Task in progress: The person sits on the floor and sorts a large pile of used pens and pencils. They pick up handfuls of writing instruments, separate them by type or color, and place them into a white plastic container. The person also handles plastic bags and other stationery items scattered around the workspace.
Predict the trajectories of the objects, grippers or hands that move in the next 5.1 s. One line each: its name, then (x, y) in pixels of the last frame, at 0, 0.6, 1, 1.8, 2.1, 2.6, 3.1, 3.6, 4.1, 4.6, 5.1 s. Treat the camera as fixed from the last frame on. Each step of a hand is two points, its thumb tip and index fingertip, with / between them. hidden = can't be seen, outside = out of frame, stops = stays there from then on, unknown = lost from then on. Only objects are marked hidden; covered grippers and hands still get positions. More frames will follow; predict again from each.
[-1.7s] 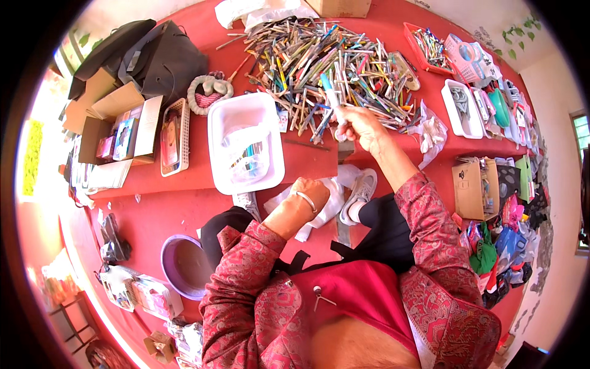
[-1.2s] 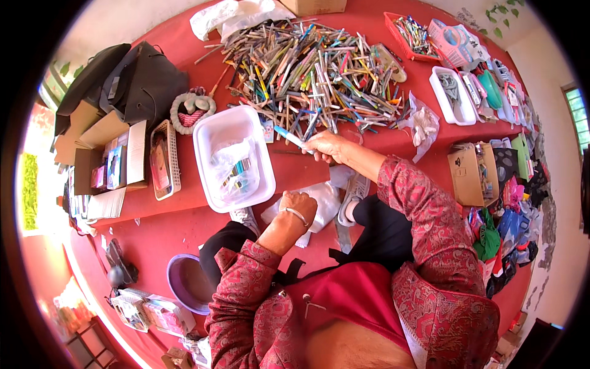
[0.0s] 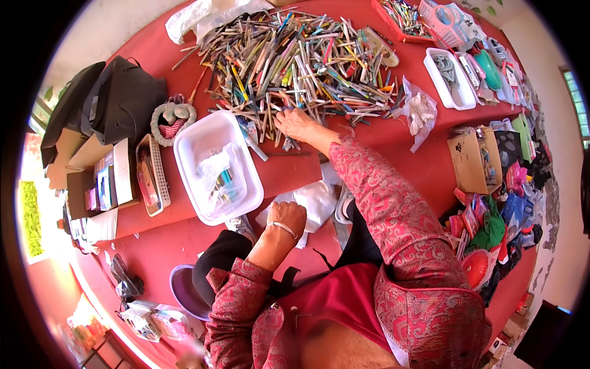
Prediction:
handful of assorted pens: hidden (297, 89) (339, 63) (317, 59) (294, 137) (307, 133) (290, 142) (313, 155) (308, 128) (287, 141) (296, 138)
left hand: (298, 221)/(295, 215) (294, 226)/(292, 218) (294, 221)/(292, 217) (293, 221)/(293, 219) (294, 220)/(293, 219) (294, 220)/(294, 218) (293, 222)/(292, 222) (261, 170)/(258, 151) (274, 175)/(272, 180) (276, 177)/(284, 176) (239, 169)/(261, 160)
right hand: (285, 126)/(282, 123) (297, 95)/(297, 89) (328, 63)/(329, 64) (307, 75)/(317, 83) (306, 151)/(307, 142) (312, 139)/(313, 134) (304, 149)/(307, 147) (304, 165)/(306, 164) (291, 130)/(288, 131) (271, 145)/(273, 154) (283, 126)/(269, 135)

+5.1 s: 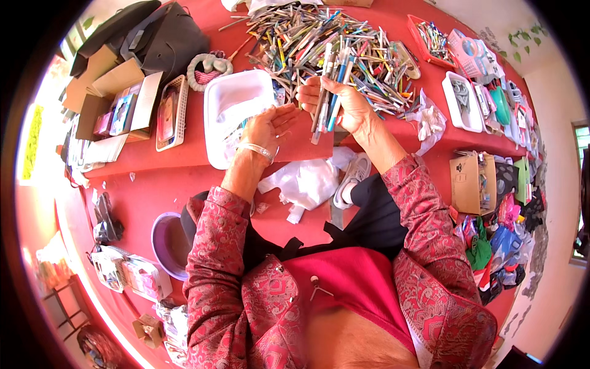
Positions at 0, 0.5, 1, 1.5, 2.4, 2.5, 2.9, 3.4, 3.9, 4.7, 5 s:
handful of assorted pens: (332, 90) (294, 124) (267, 141) (280, 122) (263, 100) (268, 94) (275, 88) (278, 82) (281, 79) (282, 82) (276, 86)
thin translucent plastic bag: (234, 127) (241, 128) (237, 126) (239, 129) (212, 130) (203, 132) stops
dark brown pencil: (321, 101) (289, 130) hidden hidden (257, 111) (261, 99) (263, 93) (259, 83) (264, 79) (270, 100) (260, 103)
left hand: (273, 107)/(292, 107) (217, 133)/(216, 109) (228, 155)/(230, 153) (225, 166)/(230, 164) (246, 129)/(250, 129) (253, 125)/(257, 131) (255, 120)/(262, 127) (251, 115)/(263, 120) (251, 114)/(265, 114) (233, 104)/(266, 109) (256, 115)/(262, 118)
right hand: (325, 77)/(310, 82) (279, 119)/(280, 127) (253, 142)/(254, 146) (266, 116)/(267, 120) (254, 87)/(248, 92) (256, 85)/(250, 88) (260, 83)/(264, 82) (258, 90)/(259, 85) (264, 76)/(263, 77) (265, 80)/(271, 80) (259, 88)/(261, 88)

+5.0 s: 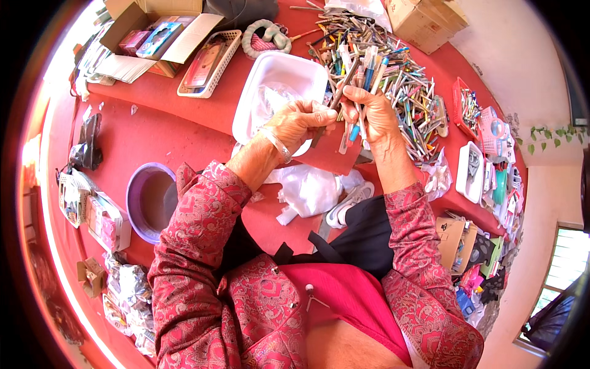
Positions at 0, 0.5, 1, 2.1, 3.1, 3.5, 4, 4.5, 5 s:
handful of assorted pens: (363, 96) (369, 96) (354, 97) (330, 133) (284, 122) (273, 112) (280, 109) stops
thin translucent plastic bag: (272, 100) (272, 100) (272, 100) (286, 107) (275, 103) (277, 109) (279, 109) (279, 111) (272, 110)
dark brown pencil: (336, 101) (346, 103) (337, 105) (325, 129) hidden hidden hidden hidden hidden
left hand: (330, 112)/(332, 117) (284, 76)/(345, 104) (334, 113)/(343, 116) (282, 78)/(291, 70) (266, 78)/(278, 68) (271, 77)/(289, 70) (270, 77)/(289, 69) (267, 78)/(277, 71) (259, 74)/(268, 66)
right hand: (348, 88)/(347, 89) (357, 83)/(356, 87) (340, 92)/(334, 92) (319, 115)/(317, 121) (276, 115)/(274, 116) (268, 97)/(267, 98) (279, 93)/(278, 97) (272, 120)/(287, 126) (288, 144)/(284, 139)

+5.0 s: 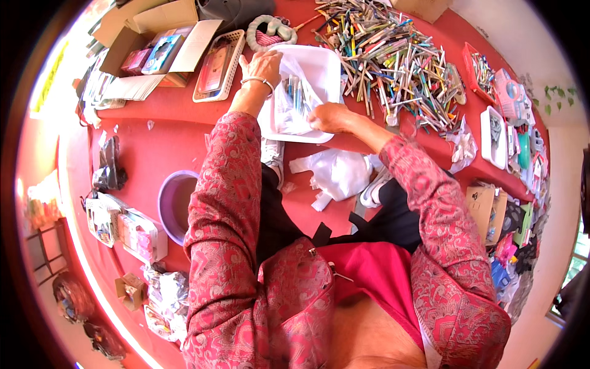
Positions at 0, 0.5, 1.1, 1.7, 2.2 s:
thin translucent plastic bag: (294, 100) (295, 94) (308, 98) (328, 105) (347, 112)
left hand: (273, 67)/(281, 58) (268, 62)/(279, 48) (271, 40)/(280, 37) (338, 47)/(377, 51) (332, 46)/(337, 64)
right hand: (315, 130)/(310, 126) (313, 128)/(309, 124) (326, 101)/(320, 109) (467, 87)/(419, 64) (455, 83)/(450, 96)

